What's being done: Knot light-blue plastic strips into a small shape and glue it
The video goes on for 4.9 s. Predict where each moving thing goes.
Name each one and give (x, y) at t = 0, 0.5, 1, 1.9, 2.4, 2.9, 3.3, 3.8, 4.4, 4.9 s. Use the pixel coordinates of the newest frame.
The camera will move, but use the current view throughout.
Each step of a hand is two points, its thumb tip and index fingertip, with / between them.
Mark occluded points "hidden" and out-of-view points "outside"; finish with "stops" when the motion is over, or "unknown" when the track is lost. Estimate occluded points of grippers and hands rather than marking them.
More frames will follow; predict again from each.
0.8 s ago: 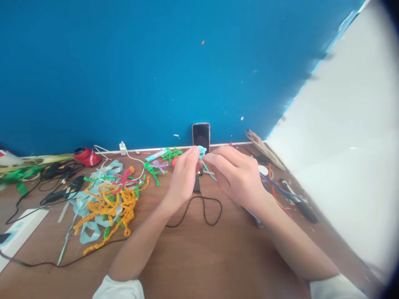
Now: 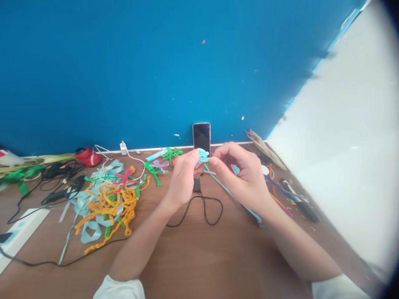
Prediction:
light-blue knotted plastic strips: (203, 156) (202, 161) (202, 165) (202, 178) (203, 174) (203, 163) (204, 162) (207, 158) (210, 152) (209, 155)
left hand: (197, 149)/(194, 169) (198, 151)/(191, 173) (201, 155)/(190, 176) (205, 165)/(194, 184) (209, 161)/(190, 182) (208, 153)/(205, 172) (208, 153)/(210, 167) (214, 164)/(209, 158) (212, 157)/(209, 161) (211, 160)/(207, 167)
right hand: (210, 161)/(215, 166) (210, 161)/(215, 164) (210, 168)/(214, 163) (210, 179)/(209, 174) (211, 174)/(213, 173) (210, 162)/(208, 154) (212, 161)/(207, 156) (214, 157)/(210, 154) (214, 154)/(218, 151) (214, 158)/(210, 151)

